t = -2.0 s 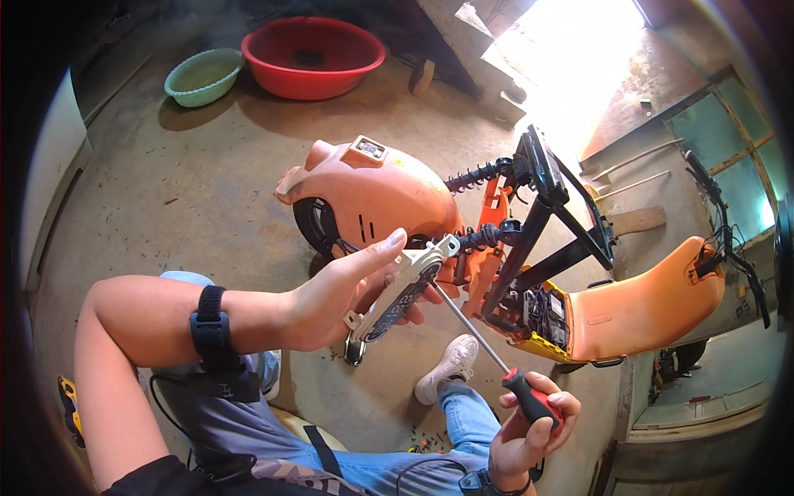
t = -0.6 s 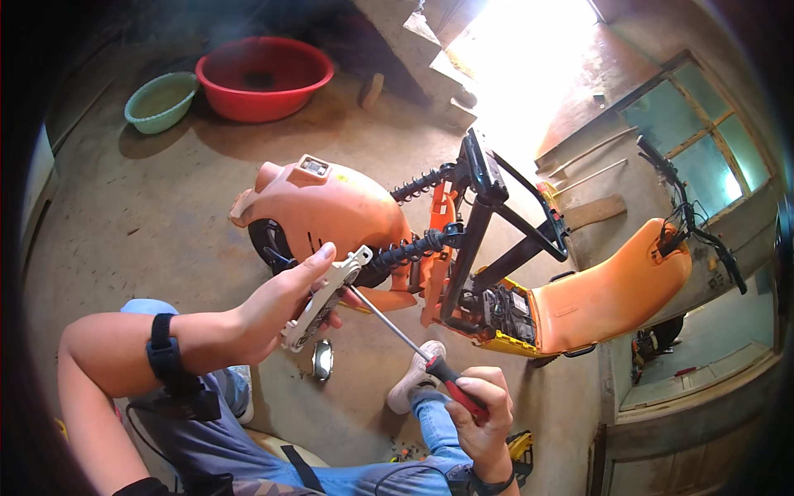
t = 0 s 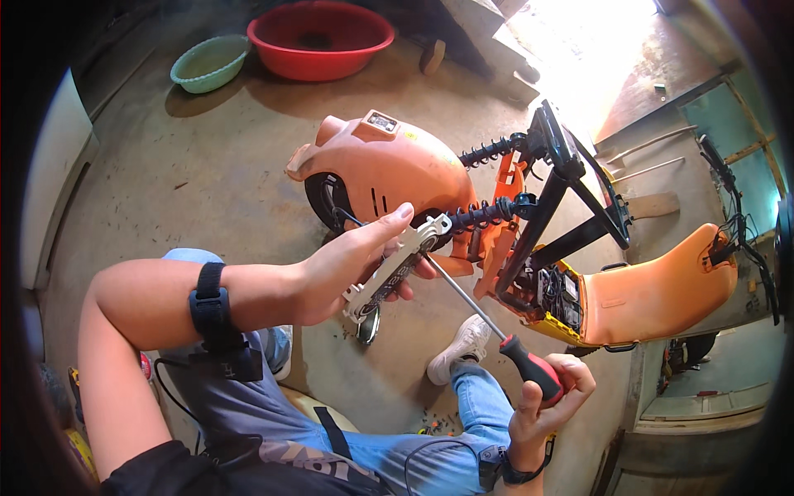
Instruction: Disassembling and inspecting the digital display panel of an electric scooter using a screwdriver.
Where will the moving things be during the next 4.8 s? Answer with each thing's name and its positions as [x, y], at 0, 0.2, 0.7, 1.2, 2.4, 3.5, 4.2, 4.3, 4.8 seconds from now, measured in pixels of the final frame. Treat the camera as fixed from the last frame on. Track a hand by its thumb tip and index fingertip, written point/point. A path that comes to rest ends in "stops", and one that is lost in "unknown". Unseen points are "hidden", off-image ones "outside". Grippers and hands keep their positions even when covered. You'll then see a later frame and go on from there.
oval digital display panel in white housing: [397, 269] [397, 273] [397, 274] [396, 271] [397, 282] [398, 286] [394, 273] [394, 279] [394, 281]
left hand: [408, 204]/[432, 245] [409, 208]/[432, 250] [407, 203]/[434, 249] [408, 208]/[434, 251] [409, 217]/[434, 264] [411, 223]/[433, 267] [401, 208]/[431, 248] [405, 217]/[432, 257] [405, 220]/[431, 260]
right hand: [527, 388]/[568, 359] [543, 395]/[569, 358] [547, 397]/[563, 361] [540, 395]/[565, 359] [561, 399]/[566, 361] [549, 399]/[570, 368] [544, 398]/[560, 363] [548, 391]/[552, 367] [549, 391]/[548, 365]

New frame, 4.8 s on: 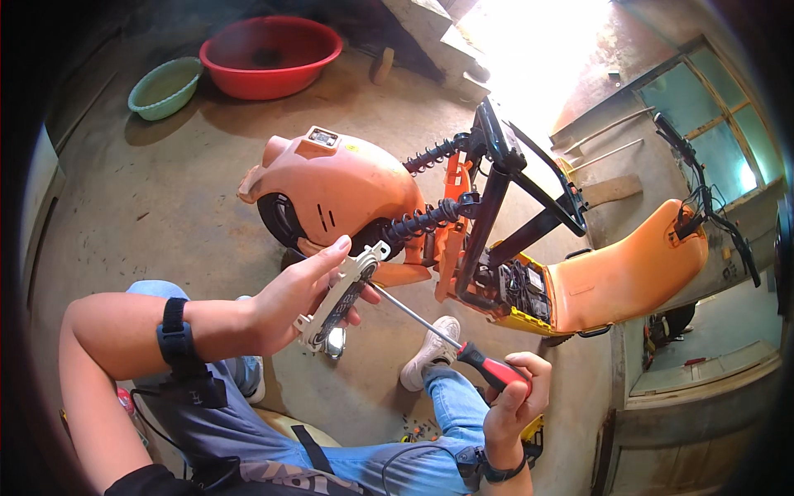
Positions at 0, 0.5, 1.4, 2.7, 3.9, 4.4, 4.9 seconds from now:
right hand: [512, 388]/[511, 362] [519, 376]/[524, 354] [514, 373]/[518, 349] [532, 387]/[537, 349] [518, 392]/[552, 344] [523, 383]/[550, 340] [515, 394]/[547, 359]

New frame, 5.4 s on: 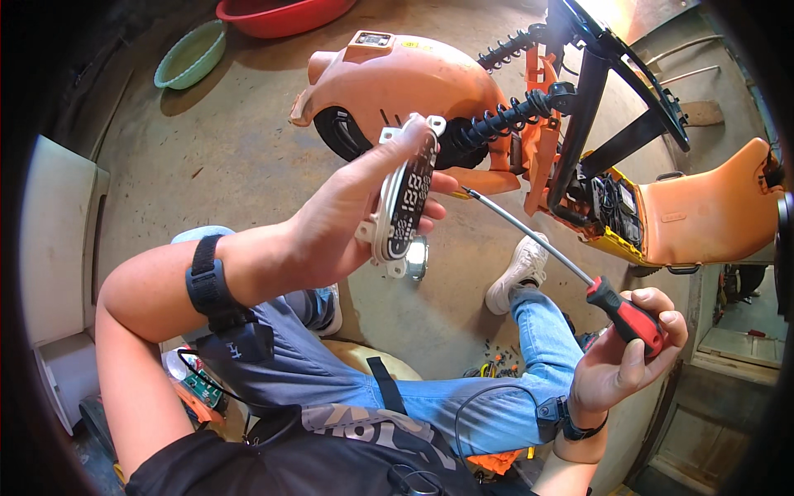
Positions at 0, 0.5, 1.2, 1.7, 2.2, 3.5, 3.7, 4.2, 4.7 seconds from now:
oval digital display panel in white housing: [407, 198] [410, 186] [427, 216] [454, 265] [407, 173] [422, 164] [425, 181] stops
red and black handled screwdriver: [586, 279] [584, 285] [574, 324] [525, 332] [445, 234] [528, 280] [608, 298] [564, 280] [552, 275]
small dark screw: [466, 191] [460, 201] [470, 235] hidden hidden hidden hidden hidden hidden
left hand: [405, 113]/[442, 158] [454, 198]/[442, 157] [467, 228]/[465, 190] [480, 303]/[485, 253] [426, 123]/[451, 158] [383, 87]/[460, 129] [395, 102]/[466, 152] [409, 117]/[464, 149] [407, 116]/[464, 148]
right hand: [641, 344]/[669, 309] [643, 345]/[670, 311] [625, 330]/[617, 272] [472, 313]/[513, 310] [440, 241]/[445, 228] [611, 264]/[571, 240] [706, 317]/[677, 267] [653, 320]/[640, 282] [642, 308]/[630, 273]

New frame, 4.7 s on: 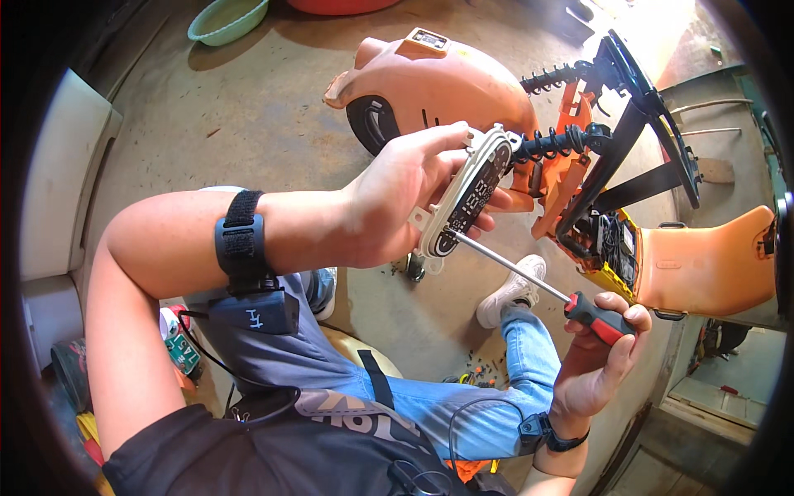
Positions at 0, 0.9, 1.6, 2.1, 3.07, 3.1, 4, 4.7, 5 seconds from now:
oval digital display panel in white housing: [470, 195] [454, 157] [452, 170] [453, 180] stops
red and black handled screwdriver: [562, 298] [533, 290] [530, 297] [542, 299] stops
left hand: [465, 125]/[508, 167] [447, 86]/[491, 146] [448, 107]/[481, 151] [456, 117]/[486, 155] [456, 118]/[487, 159] [455, 117]/[486, 157] [460, 115]/[491, 159] stops
right hand: [637, 339]/[630, 308] [601, 328]/[561, 305] [540, 345]/[585, 313] [590, 365]/[621, 317] [603, 369]/[623, 314] [606, 368]/[622, 312] [593, 367]/[631, 313] [591, 367]/[633, 311] [619, 358]/[629, 303]

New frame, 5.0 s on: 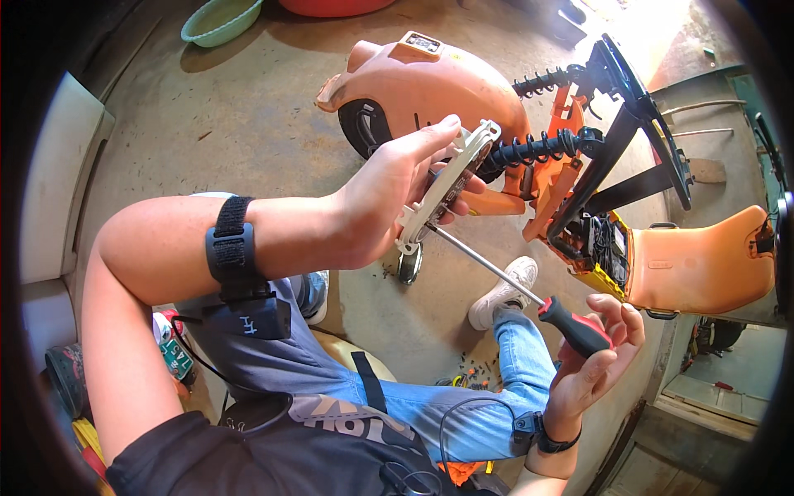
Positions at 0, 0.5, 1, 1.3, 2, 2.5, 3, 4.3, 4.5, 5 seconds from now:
oval digital display panel in white housing: [448, 185] [449, 185] [449, 185] [449, 186] [447, 186] [449, 189] [449, 189] [446, 204] stops
red and black handled screwdriver: [538, 300] [538, 302] [537, 302] [540, 302] [538, 299] [544, 300] [544, 300] [589, 299] stops
right hand: [613, 359]/[621, 305] [612, 360]/[618, 306] [603, 358]/[623, 304] [616, 364]/[630, 298] [614, 340]/[622, 294] [606, 339]/[627, 296] [603, 350]/[631, 297] [635, 346]/[652, 327] stops

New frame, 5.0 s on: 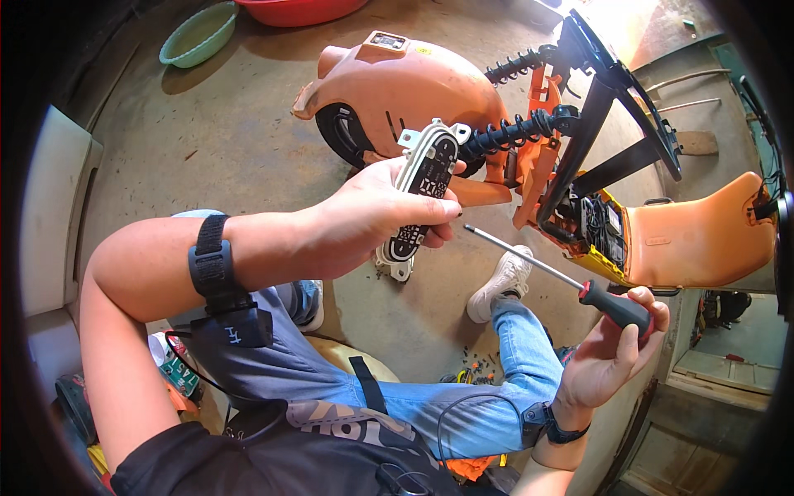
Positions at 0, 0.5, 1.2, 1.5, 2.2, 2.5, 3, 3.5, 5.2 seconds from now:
oval digital display panel in white housing: [421, 197] [443, 235] [423, 227] [407, 169] [408, 162] [412, 151] [420, 156] [425, 172] [413, 181]
red and black handled screwdriver: [577, 285] [545, 332] [516, 294] [411, 245] [388, 267] [406, 241] [541, 279] [566, 302] [510, 297]
left hand: [462, 209]/[460, 175] [480, 257]/[484, 224] [472, 224]/[458, 222] [413, 102]/[445, 141] [427, 100]/[458, 140] [410, 73]/[452, 111] [406, 87]/[454, 130] [413, 101]/[465, 146] [421, 121]/[441, 161]
right hand: [633, 327]/[650, 303] [504, 322]/[538, 309] [477, 271]/[499, 274] [409, 250]/[410, 240] [379, 271]/[387, 257] [392, 242]/[406, 237] [594, 277]/[595, 253] [635, 363]/[651, 315] [526, 346]/[595, 318]

